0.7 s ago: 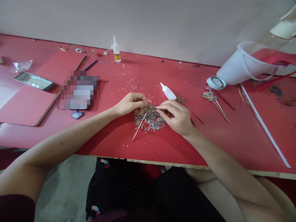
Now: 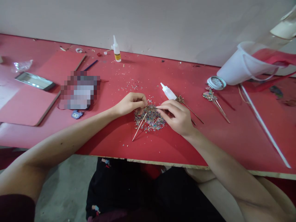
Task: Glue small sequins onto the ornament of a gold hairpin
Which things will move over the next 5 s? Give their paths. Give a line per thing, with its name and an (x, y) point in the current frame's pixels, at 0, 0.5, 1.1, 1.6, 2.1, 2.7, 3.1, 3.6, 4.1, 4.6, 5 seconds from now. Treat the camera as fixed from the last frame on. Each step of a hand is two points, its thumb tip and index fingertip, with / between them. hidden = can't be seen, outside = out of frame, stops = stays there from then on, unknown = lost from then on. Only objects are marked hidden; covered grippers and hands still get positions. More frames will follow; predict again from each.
gold hairpin with ornament: (142, 121) (142, 121) (141, 121) (141, 121) (143, 121) (147, 121) (148, 121) (148, 121) (148, 124) stops
left hand: (147, 104)/(146, 108) (147, 104)/(146, 108) (147, 104)/(146, 107) (147, 104)/(146, 107) (148, 102)/(145, 106) (149, 102)/(146, 106) (149, 103)/(146, 106) (149, 104)/(146, 107) (151, 106)/(149, 109) (154, 108)/(151, 113) (152, 107)/(150, 112)
right hand: (160, 111)/(156, 109) (159, 112)/(156, 110) (159, 111)/(156, 110) (159, 111)/(157, 110) (166, 103)/(160, 101) (166, 104)/(160, 104) (165, 105)/(161, 110) (160, 109)/(158, 111) (157, 111)/(157, 115) stops

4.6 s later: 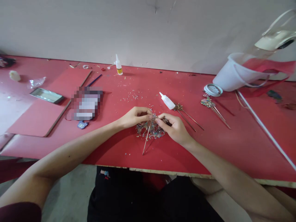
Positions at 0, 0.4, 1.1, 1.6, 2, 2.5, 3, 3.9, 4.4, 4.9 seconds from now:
right hand: (156, 120)/(159, 125) (156, 120)/(158, 125) (159, 117)/(157, 117) (156, 120)/(159, 124) (155, 121)/(158, 125) stops

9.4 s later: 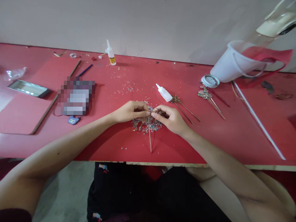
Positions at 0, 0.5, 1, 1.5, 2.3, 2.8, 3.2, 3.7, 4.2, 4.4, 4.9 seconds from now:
gold hairpin with ornament: (150, 131) (150, 130) (149, 130) (150, 130) (144, 127) (143, 126) (143, 126) (141, 121) (140, 123) stops
left hand: (150, 114)/(148, 117) (150, 114)/(148, 117) (151, 113)/(148, 117) (150, 110)/(147, 117) (146, 109)/(141, 113) (145, 107)/(141, 112) (145, 107)/(141, 112) (141, 103)/(137, 107) (141, 106)/(138, 110) stops
right hand: (152, 115)/(154, 116) (152, 114)/(153, 116) (153, 114)/(154, 116) (153, 114)/(154, 115) (155, 114)/(153, 114) (157, 113)/(155, 111) (157, 115)/(155, 114) (157, 114)/(156, 112) (155, 114)/(154, 114) (155, 114)/(154, 114) (158, 112)/(157, 111)

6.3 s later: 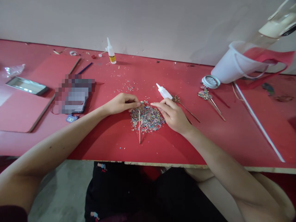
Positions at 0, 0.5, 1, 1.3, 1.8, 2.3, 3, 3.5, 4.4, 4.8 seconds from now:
right hand: (160, 109)/(151, 105) (157, 111)/(152, 108) (159, 109)/(156, 109) (156, 113)/(149, 110) (155, 113)/(151, 111) (157, 111)/(151, 107) (161, 111)/(154, 114) (158, 111)/(152, 109) (157, 111)/(152, 107) (159, 109)/(153, 106)

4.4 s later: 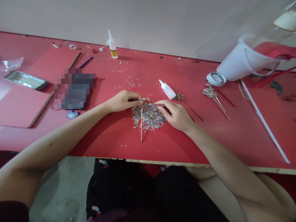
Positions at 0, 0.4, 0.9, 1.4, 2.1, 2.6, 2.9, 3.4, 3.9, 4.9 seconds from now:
gold hairpin with ornament: (142, 121) (142, 121) (142, 121) (142, 121) (142, 121) (142, 121) (142, 121) (144, 126) (146, 129) (145, 130)
left hand: (144, 103)/(140, 107) (143, 103)/(140, 107) (143, 103)/(142, 107) (143, 103)/(142, 106) (143, 103)/(142, 107) (143, 103)/(141, 107) (143, 103)/(142, 107) (145, 106)/(144, 110) (148, 109)/(144, 115) (148, 110)/(145, 114)
right hand: (160, 108)/(154, 105) (162, 106)/(156, 104) (157, 112)/(153, 110) (153, 121)/(152, 119) (153, 117)/(152, 116) (153, 117)/(152, 117) (154, 116)/(153, 117) (157, 112)/(155, 113) (156, 113)/(154, 113) (155, 115)/(153, 114)

